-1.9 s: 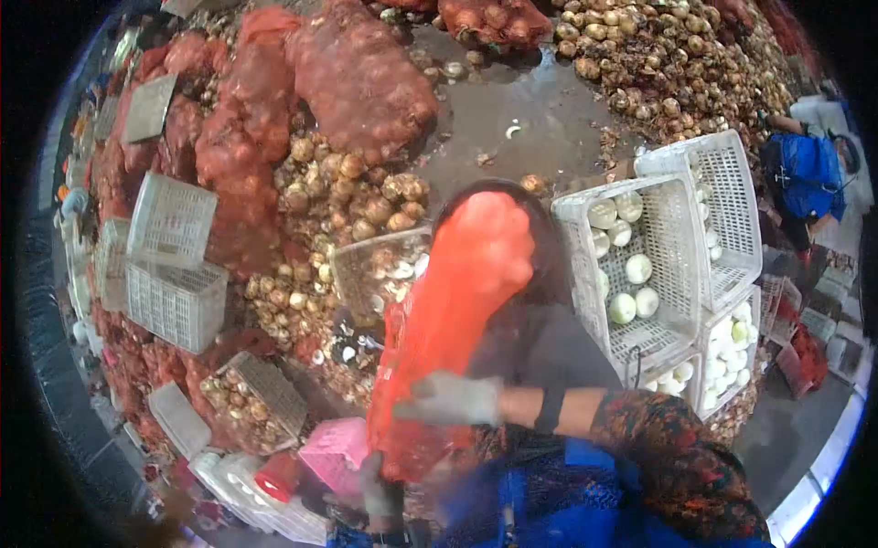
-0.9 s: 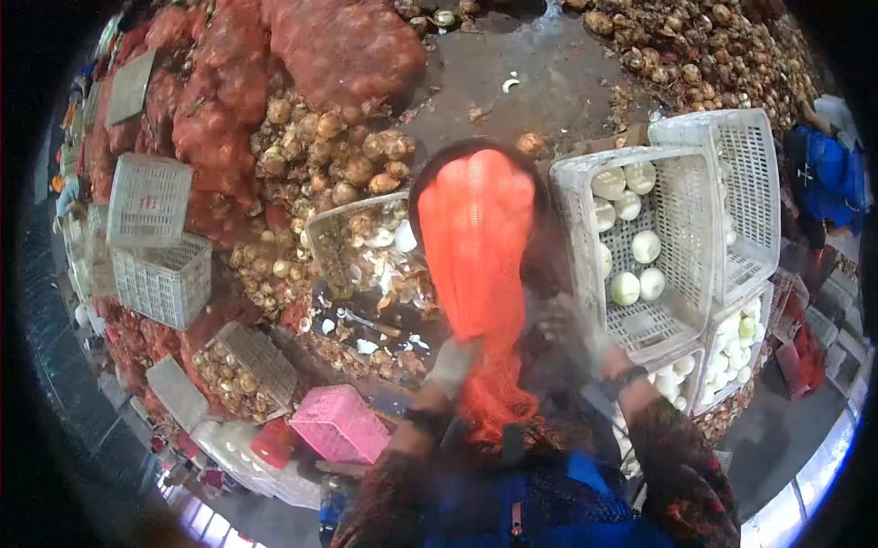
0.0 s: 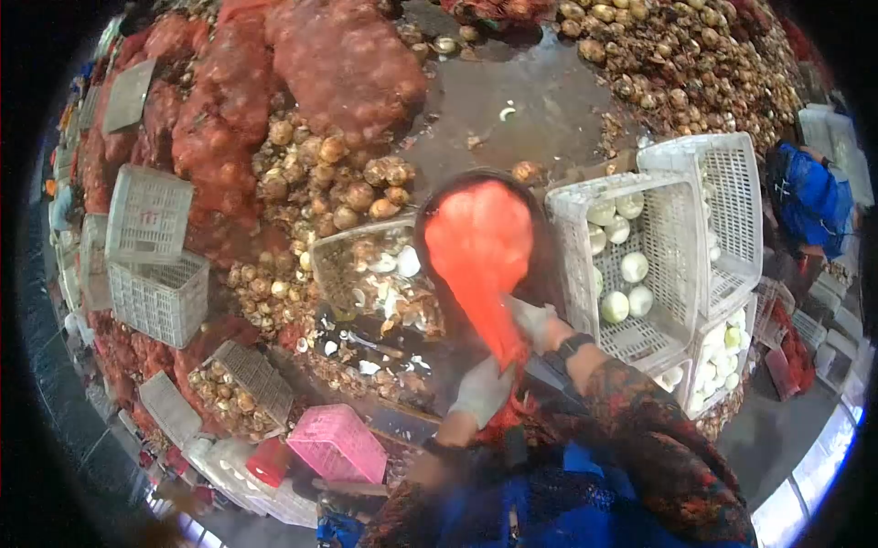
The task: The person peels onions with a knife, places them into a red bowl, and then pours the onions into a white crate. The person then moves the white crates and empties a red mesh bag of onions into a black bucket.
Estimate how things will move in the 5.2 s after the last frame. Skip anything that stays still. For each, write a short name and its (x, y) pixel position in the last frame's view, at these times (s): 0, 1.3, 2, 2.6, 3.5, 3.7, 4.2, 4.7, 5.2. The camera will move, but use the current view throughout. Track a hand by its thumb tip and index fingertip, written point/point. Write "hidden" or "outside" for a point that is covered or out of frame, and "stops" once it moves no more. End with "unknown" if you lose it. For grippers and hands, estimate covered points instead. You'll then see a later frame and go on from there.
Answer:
red mesh bag of onions: (480, 253) (483, 253) (494, 239) (472, 264) stops
white crate with a few large peeled onions: (626, 267) (626, 267) (626, 267) (624, 271) (605, 268) (607, 275) (630, 307) (641, 314) (561, 277)
left hand: (514, 367)/(506, 356) (422, 326)/(404, 302) (480, 295)/(490, 257) (591, 217)/(583, 194) (609, 180)/(608, 170) (623, 177)/(621, 167) (672, 200)/(668, 185) (665, 274)/(662, 252) (597, 275)/(591, 261)
right hand: (505, 348)/(498, 308) (534, 326)/(523, 325) (621, 378)/(612, 374) (645, 361)/(636, 364) (657, 376)/(642, 380) (653, 395)/(650, 391) (685, 447)/(680, 436) (703, 436)/(699, 428) (716, 416)/(715, 407)

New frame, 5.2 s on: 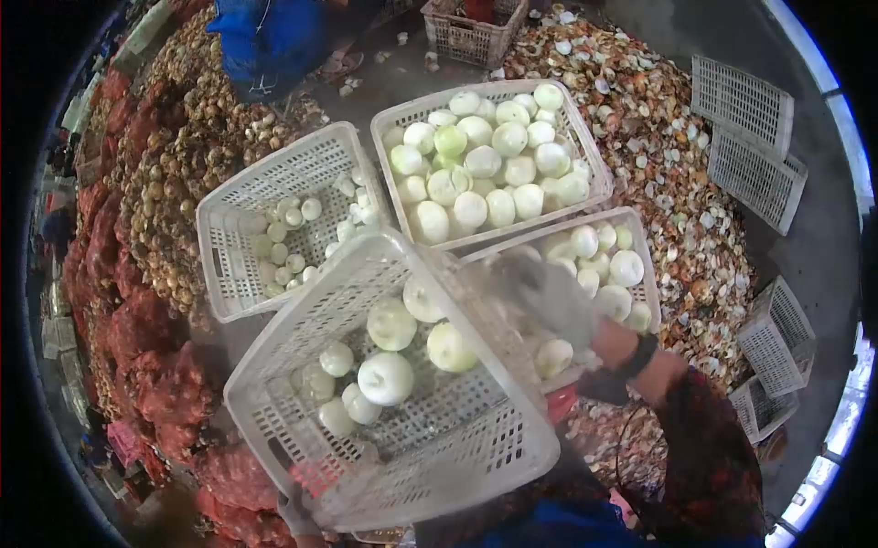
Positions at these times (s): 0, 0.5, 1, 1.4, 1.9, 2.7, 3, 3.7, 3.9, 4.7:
white crate with a few large peeled onions: (391, 386) (397, 396) (394, 402) (395, 401) (400, 391) (385, 375) (398, 366) (481, 155) (495, 124) (502, 128)
peeled onion: hidden hidden (526, 145) (463, 176) (345, 357) (338, 358) (368, 344) (471, 82) (488, 66) (514, 74)
left hand: (296, 484)/(293, 478) (306, 495)/(303, 490) (305, 496)/(297, 487) (312, 498)/(304, 494) (313, 506)/(308, 501) (285, 510)/(281, 498) (289, 515)/(268, 494) (269, 284)/(268, 269) (325, 198)/(317, 189) (356, 133)/(349, 127)
right hand: (500, 289)/(503, 261) (506, 158)/(512, 120) (504, 154)/(518, 118) (483, 232)/(475, 132) (486, 343)/(487, 282) (506, 324)/(513, 309) (545, 303)/(545, 287) (679, 99)/(669, 94) (656, 89)/(651, 81) (645, 92)/(648, 87)

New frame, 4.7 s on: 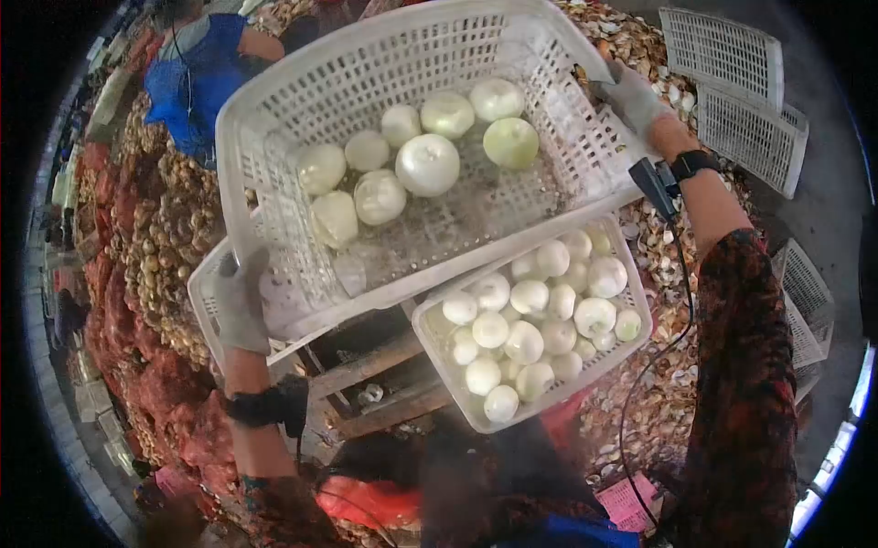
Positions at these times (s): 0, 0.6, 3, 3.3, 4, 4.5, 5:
white crate with a few large peeled onions: (428, 167) (427, 184) hidden (430, 228) (544, 189) (593, 161) (595, 154)
peeled onion: (401, 125) (403, 135) hidden (421, 171) (536, 145) hidden hidden
left hand: (259, 250)/(256, 240) (275, 261)/(269, 255) unknown

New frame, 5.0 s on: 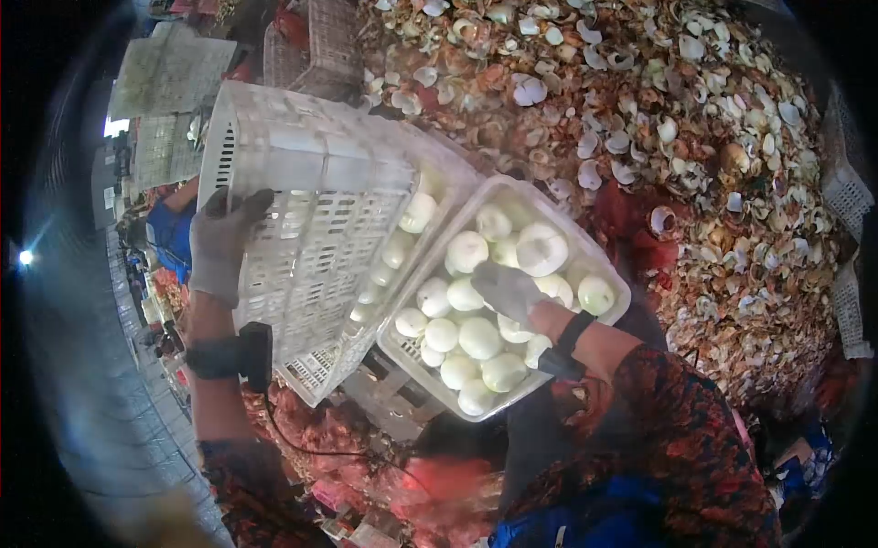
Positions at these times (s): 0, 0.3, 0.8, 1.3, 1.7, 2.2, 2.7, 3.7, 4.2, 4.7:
left hand: (265, 193)/(257, 187) (272, 186)/(264, 185) (271, 188)/(261, 181) (272, 190)/(261, 183) (274, 187)/(265, 180) (302, 195)/(289, 193) (302, 208)/(289, 205) (293, 193)/(281, 189) (305, 201)/(291, 198) (277, 197)/(266, 191)
right hand: (474, 280)/(479, 271) (431, 233)/(426, 205) (412, 229)/(415, 201) (404, 225)/(413, 210) (400, 237)/(411, 211) (419, 226)/(416, 205) (422, 248)/(420, 214) (419, 227)/(412, 205) (415, 233)/(409, 204) (412, 231)/(418, 204)

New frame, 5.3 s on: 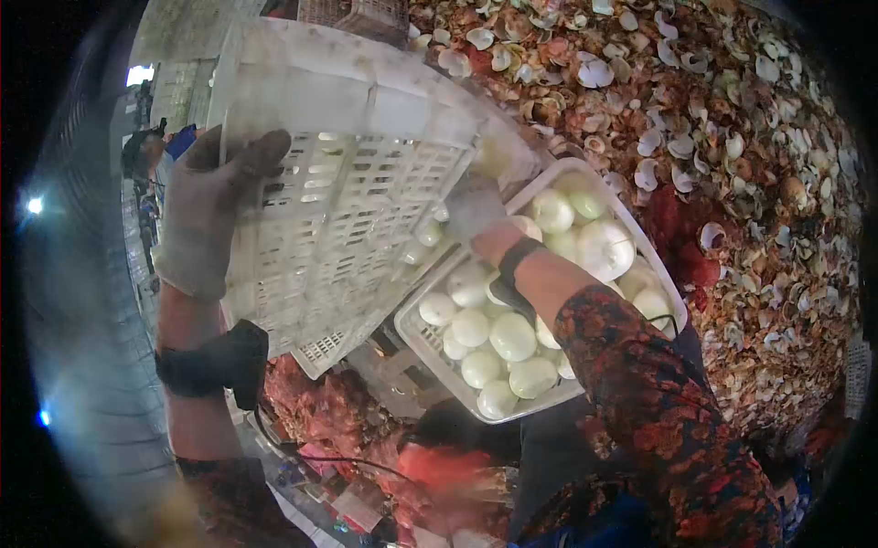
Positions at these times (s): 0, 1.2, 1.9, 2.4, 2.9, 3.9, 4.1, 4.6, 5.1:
white crate with a few large peeled onions: (346, 185) (254, 245) (258, 294) (274, 302) (322, 214) (342, 375) (293, 358) (266, 327) (258, 344)
peeled onion: hidden (241, 218) (239, 273) (252, 277) (299, 198) hidden hidden hidden hidden
peeled onion: hidden (570, 377) (298, 279) (313, 304) (374, 214) hidden hidden hidden hidden
left hand: (275, 140)/(270, 133) (417, 266)/(370, 206) (316, 363)/(301, 357) (307, 367)/(285, 351) (469, 494)/(461, 479) (506, 530)/(502, 518) (488, 522)/(485, 511) (449, 511)/(450, 504) (487, 529)/(488, 521)
right hand: (449, 222)/(453, 195) (564, 417)/(573, 332) (326, 277)/(326, 232) (336, 227)/(361, 183) (358, 183)/(392, 154) (275, 367)/(267, 338) (270, 352)/(264, 320) (290, 332)/(301, 309) (287, 354)/(298, 332)

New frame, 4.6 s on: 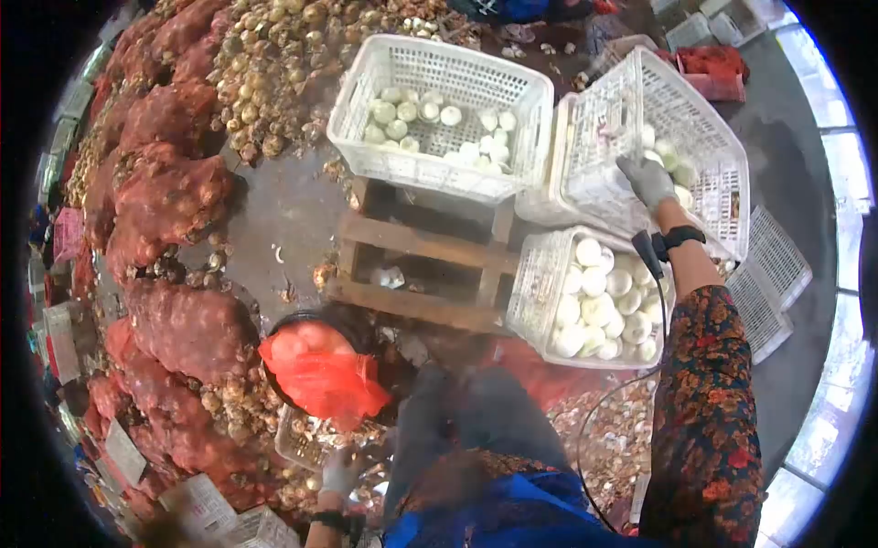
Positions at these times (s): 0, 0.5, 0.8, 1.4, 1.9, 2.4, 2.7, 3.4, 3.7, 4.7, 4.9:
white crate with a few large peeled onions: (656, 158) (656, 156) (658, 153) (652, 162) (663, 153) (670, 155) (672, 159) (633, 182) stops
left hand: (361, 458)/(351, 449) (369, 501)/(366, 490) (378, 477)/(378, 471) (389, 490)/(384, 481) (394, 461)/(394, 455) (405, 469)/(402, 464) (416, 455)/(415, 446) (333, 426)/(321, 430) (323, 414)/(341, 401) (380, 410)/(380, 405) (369, 403)/(374, 393)
right hand: (620, 161)/(629, 169) (622, 169)/(636, 179) (619, 164)/(627, 169) (619, 171)/(627, 178) (614, 165)/(629, 167) (619, 157)/(628, 159) (618, 191)/(618, 184) (382, 377)/(385, 338) (359, 418)/(362, 407) (325, 403)/(339, 406) (334, 401)/(333, 400)

